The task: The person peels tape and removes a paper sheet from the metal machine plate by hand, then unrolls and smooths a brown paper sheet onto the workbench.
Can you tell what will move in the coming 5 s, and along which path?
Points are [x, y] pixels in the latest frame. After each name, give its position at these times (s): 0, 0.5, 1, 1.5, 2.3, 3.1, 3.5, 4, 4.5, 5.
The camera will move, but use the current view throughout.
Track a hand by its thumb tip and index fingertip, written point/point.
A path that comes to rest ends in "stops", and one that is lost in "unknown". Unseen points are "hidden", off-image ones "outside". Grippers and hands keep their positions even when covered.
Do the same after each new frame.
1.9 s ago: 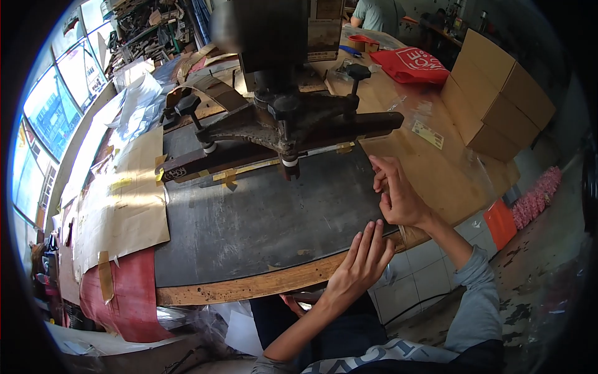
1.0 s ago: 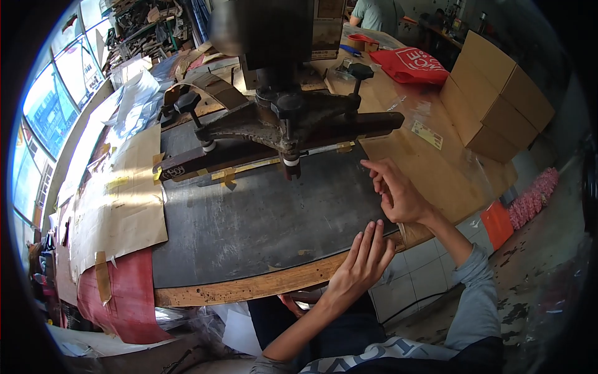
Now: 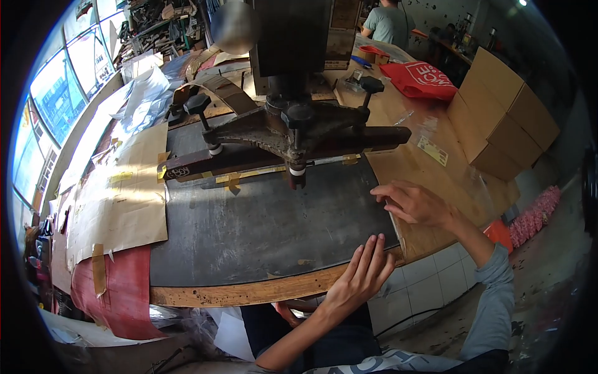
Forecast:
strip of clear tape: [383, 201] [384, 207] [387, 205] [386, 209] [387, 207] [388, 213] [388, 211] [390, 207] stops
left hand: [380, 268]/[384, 255] [380, 269]/[384, 255] [380, 267]/[383, 255] [381, 269]/[383, 255] [382, 269]/[385, 254] [386, 270]/[384, 256] [387, 248]/[384, 235] [388, 226]/[382, 208] [388, 218]/[382, 199] [394, 217]/[383, 202]
right hand: [387, 212]/[377, 195] [383, 210]/[381, 207] [392, 209]/[383, 197] [387, 210]/[382, 207] [395, 211]/[383, 207] [390, 212]/[393, 210] [393, 213]/[394, 211] [396, 211]/[396, 209] stops

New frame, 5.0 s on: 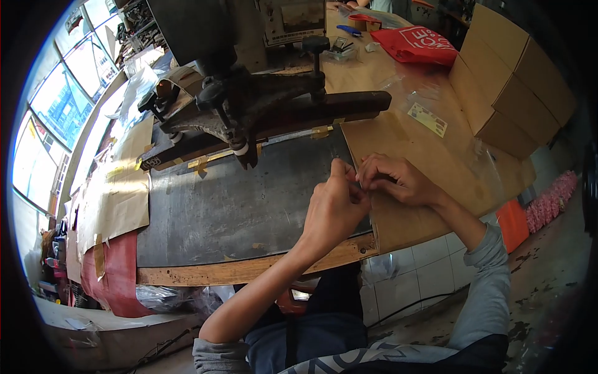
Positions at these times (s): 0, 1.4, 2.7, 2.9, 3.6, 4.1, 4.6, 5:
strip of clear tape: [361, 184] [368, 224] [383, 211] [385, 210] [354, 83] [307, 90] stops
left hand: [364, 198]/[348, 181] [360, 245]/[358, 210] [384, 193]/[357, 158] [386, 194]/[367, 164] [378, 208]/[380, 195] [380, 210]/[383, 202] stops
right hand: [372, 187]/[370, 186] [373, 266]/[379, 228] [395, 226]/[396, 210] [396, 227]/[396, 212] [359, 88]/[360, 83] [312, 84]/[318, 80] [314, 87]/[315, 86] [313, 89]/[315, 81]

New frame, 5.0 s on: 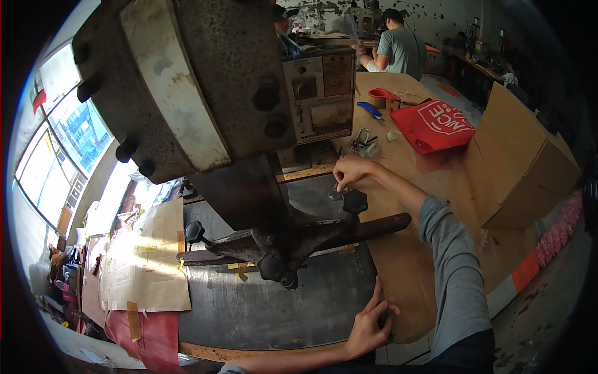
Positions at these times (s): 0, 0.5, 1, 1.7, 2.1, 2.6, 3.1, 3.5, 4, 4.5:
brown paper sheet: [411, 241] [411, 241] [411, 241] [411, 241] [411, 241] [411, 241] [411, 241] [411, 241] [411, 241] [431, 285]
left hand: [392, 314]/[395, 311] [392, 317]/[394, 312] [392, 316]/[396, 312] [392, 316]/[395, 313] [385, 307]/[379, 290] [396, 306]/[386, 290] [404, 306]/[396, 289] [395, 308]/[393, 287] [396, 309]/[397, 292] [389, 303]/[388, 285]
right hand: [340, 192]/[341, 182] [337, 191]/[334, 185] [341, 193]/[342, 189] [358, 158]/[351, 145] [407, 276]/[406, 262] [394, 320]/[401, 307] [398, 320]/[404, 306] [403, 320]/[406, 305] [400, 327]/[404, 312] [409, 342]/[411, 329]

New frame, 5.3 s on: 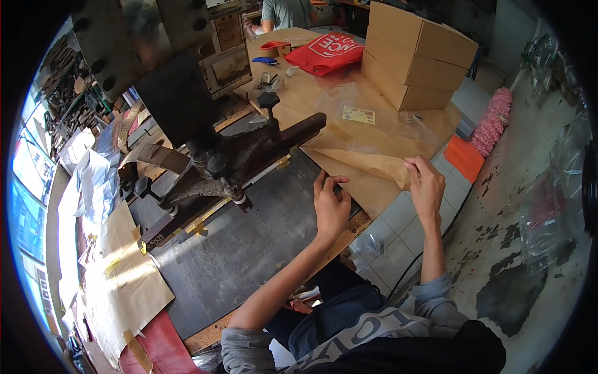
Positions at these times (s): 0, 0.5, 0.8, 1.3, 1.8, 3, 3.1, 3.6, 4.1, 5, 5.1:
brown paper sheet: [360, 136] [357, 129] [357, 131] [359, 129] [361, 131] [349, 123] [348, 123] [349, 119] [343, 112] [363, 130] [362, 129]
left hand: [342, 192]/[344, 180] [345, 193]/[348, 179] [343, 192]/[345, 181] [347, 193]/[351, 184] [352, 199]/[355, 184] [365, 201]/[365, 182] [366, 203]/[366, 182] [376, 212]/[371, 184] [369, 215]/[370, 184] [363, 213]/[378, 183] [361, 213]/[376, 182]
right hand: [409, 164]/[410, 162] [348, 155]/[349, 141] [345, 151]/[349, 149] [331, 139]/[343, 135] [324, 139]/[331, 138] [342, 102]/[353, 103] [339, 103]/[351, 103] [345, 116]/[351, 112] [350, 111]/[354, 109] [400, 153]/[408, 142] [399, 151]/[409, 142]

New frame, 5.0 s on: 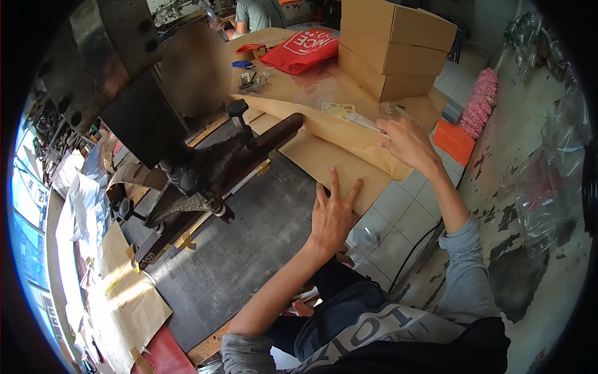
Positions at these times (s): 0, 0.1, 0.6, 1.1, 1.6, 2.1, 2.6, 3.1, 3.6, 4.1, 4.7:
brown paper sheet: [341, 126] [340, 125] [337, 123] [333, 93] [324, 96] [326, 101] [328, 99] [329, 95] [348, 124] [348, 128] [343, 128]
left hand: [349, 212]/[361, 180] [347, 212]/[358, 179] [342, 208]/[336, 167] [345, 204]/[337, 166] [348, 202]/[337, 165] [343, 207]/[337, 167] [327, 189]/[331, 157] [327, 189]/[331, 159] [340, 201]/[363, 174] [349, 190]/[374, 174] [344, 194]/[366, 176]
right hand: [381, 146]/[389, 134] [380, 145]/[389, 134] [383, 137]/[389, 129] [263, 118]/[260, 119] [258, 118]/[255, 113] [259, 118]/[256, 113] [255, 111]/[253, 108] [256, 105]/[253, 101] [404, 169]/[415, 141] [398, 175]/[402, 174] [406, 166]/[407, 168]

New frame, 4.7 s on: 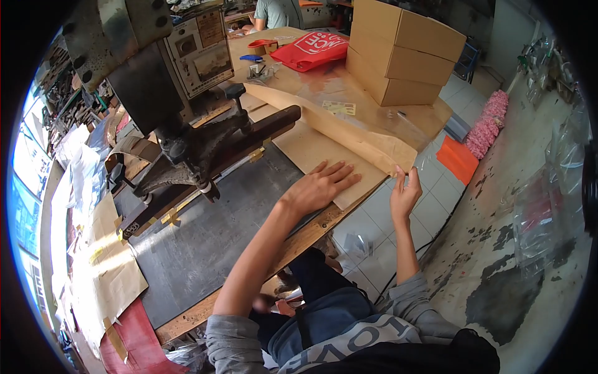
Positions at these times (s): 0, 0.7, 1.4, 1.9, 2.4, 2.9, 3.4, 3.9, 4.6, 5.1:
left hand: [333, 189]/[357, 173] [331, 194]/[354, 176] [332, 197]/[353, 175] [335, 197]/[355, 173] [338, 195]/[356, 175] [337, 195]/[356, 175] [336, 199]/[355, 175] [335, 197]/[353, 173] [343, 198]/[358, 175] [346, 197]/[360, 174]
right hand: [399, 167]/[401, 170] [420, 168]/[415, 168] [450, 116]/[449, 127] [447, 113]/[446, 114] [449, 113]/[448, 109] [447, 109]/[445, 109] [451, 112]/[449, 111] [453, 112]/[451, 114] [449, 114]/[448, 117] [444, 112]/[443, 117]

